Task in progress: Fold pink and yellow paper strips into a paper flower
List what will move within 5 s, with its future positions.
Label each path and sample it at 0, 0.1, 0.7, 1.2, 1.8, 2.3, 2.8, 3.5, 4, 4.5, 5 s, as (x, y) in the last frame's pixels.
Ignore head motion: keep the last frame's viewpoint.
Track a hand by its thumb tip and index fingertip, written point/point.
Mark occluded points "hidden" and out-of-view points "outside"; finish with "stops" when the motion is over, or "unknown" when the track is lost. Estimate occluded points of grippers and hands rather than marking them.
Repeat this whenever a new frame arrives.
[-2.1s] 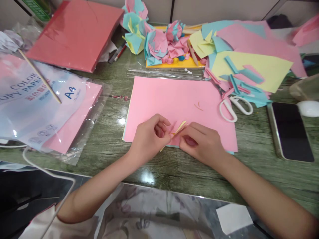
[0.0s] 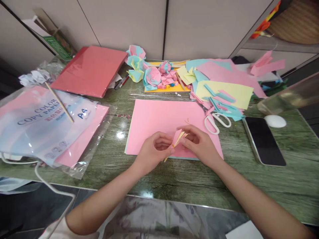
pink and yellow folded paper strip bundle: (173, 145) (174, 146) (176, 148) (178, 149) (177, 148) (179, 147) (183, 141) (181, 141) (180, 142) (177, 142) (173, 141)
left hand: (175, 151)/(171, 142) (177, 152)/(172, 142) (181, 147)/(180, 146) (184, 145)/(183, 142) (182, 145)/(180, 144) (184, 149)/(182, 144) (182, 154)/(182, 148) (183, 143)/(184, 151) (185, 144)/(184, 147) (180, 141)/(181, 141) (176, 138)/(179, 138)
right hand: (180, 140)/(178, 131) (179, 140)/(179, 141) (182, 140)/(182, 142) (183, 137)/(180, 136) (181, 140)/(179, 135) (184, 134)/(182, 133) (187, 132)/(187, 129) (184, 139)/(185, 137) (185, 136)/(187, 140) (189, 136)/(185, 121) (175, 159)/(177, 128)

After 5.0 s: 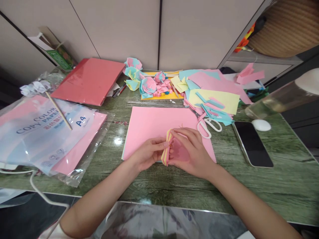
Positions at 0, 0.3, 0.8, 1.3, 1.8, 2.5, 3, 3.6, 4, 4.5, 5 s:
left hand: (170, 143)/(174, 143) (169, 142)/(173, 142) (170, 144)/(176, 145) (172, 143)/(170, 140) (173, 146)/(175, 145) (168, 144)/(169, 144) (164, 146)/(165, 146) (168, 148)/(167, 148) (168, 148)/(167, 149) (168, 147)/(167, 148) (168, 146)/(168, 146)
right hand: (169, 163)/(170, 133) (168, 167)/(171, 134) (177, 149)/(176, 145) (178, 148)/(176, 146) (178, 147)/(177, 146) (174, 145)/(172, 146) (176, 148)/(176, 148) (172, 147)/(174, 149) (173, 147)/(175, 148) stops

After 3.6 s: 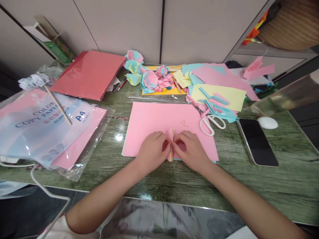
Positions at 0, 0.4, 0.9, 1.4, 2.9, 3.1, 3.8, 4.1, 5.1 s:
left hand: (169, 144)/(168, 145) (169, 144)/(169, 145) (169, 144)/(168, 145) (169, 143)/(170, 143) (172, 143)/(169, 136) (170, 142)/(168, 135) (177, 148)/(173, 141) (176, 147)/(173, 140) (173, 143)/(171, 139)
right hand: (174, 144)/(175, 146) (174, 144)/(176, 145) (177, 144)/(176, 146) (177, 145)/(176, 147) (169, 160)/(173, 129) (172, 156)/(175, 130) (177, 148)/(174, 146) (178, 147)/(175, 146) (178, 149)/(174, 141)

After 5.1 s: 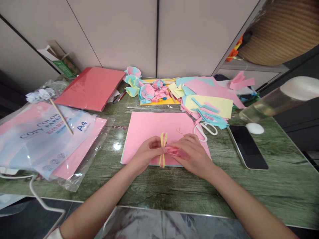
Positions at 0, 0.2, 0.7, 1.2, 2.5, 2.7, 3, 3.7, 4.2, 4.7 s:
left hand: (168, 150)/(167, 146) (168, 149)/(168, 145) (171, 155)/(171, 150) (170, 152)/(168, 147) (166, 147)/(165, 144) (166, 147)/(166, 144) (168, 152)/(161, 128) (170, 151)/(170, 146) stops
right hand: (173, 155)/(170, 147) (179, 154)/(171, 142) (175, 154)/(175, 153) (174, 154)/(169, 148) (172, 157)/(167, 146) (173, 155)/(169, 147) (176, 154)/(171, 146) (176, 152)/(173, 142) (176, 153)/(173, 143) (174, 153)/(174, 152)

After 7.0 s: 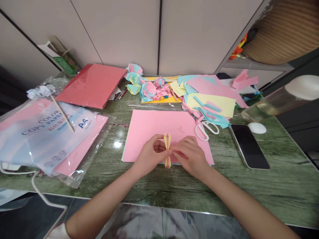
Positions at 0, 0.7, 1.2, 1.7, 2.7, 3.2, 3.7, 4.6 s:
left hand: (173, 152)/(169, 140) (167, 145)/(166, 133) (168, 150)/(168, 148) (166, 150)/(167, 149) (168, 155)/(170, 147) (168, 154)/(168, 148) (165, 153)/(169, 147) (164, 151)/(167, 150)

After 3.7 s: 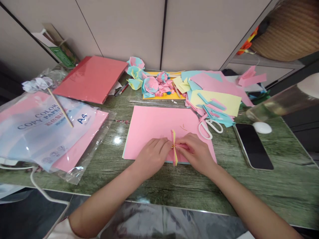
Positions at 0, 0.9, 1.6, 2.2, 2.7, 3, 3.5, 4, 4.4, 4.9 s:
pink and yellow folded paper strip bundle: (174, 146) (173, 146) (171, 153) (173, 154) (178, 160) (178, 158) (177, 156) (178, 158) (178, 157) (174, 148)
left hand: (167, 151)/(171, 146) (166, 149)/(169, 148) (165, 153)/(167, 154) (168, 154)/(171, 153) (176, 157)/(175, 167) (180, 157)/(173, 167) (180, 155)/(174, 165) (175, 160)/(168, 173) (174, 158)/(166, 170) (173, 162)/(178, 136)
right hand: (177, 147)/(175, 146) (178, 147)/(175, 146) (176, 152)/(176, 156) (177, 152)/(176, 155) (178, 158)/(177, 164) (180, 160)/(178, 166) (178, 157)/(180, 164) (184, 160)/(182, 167) (182, 160)/(182, 165) (181, 151)/(178, 149)

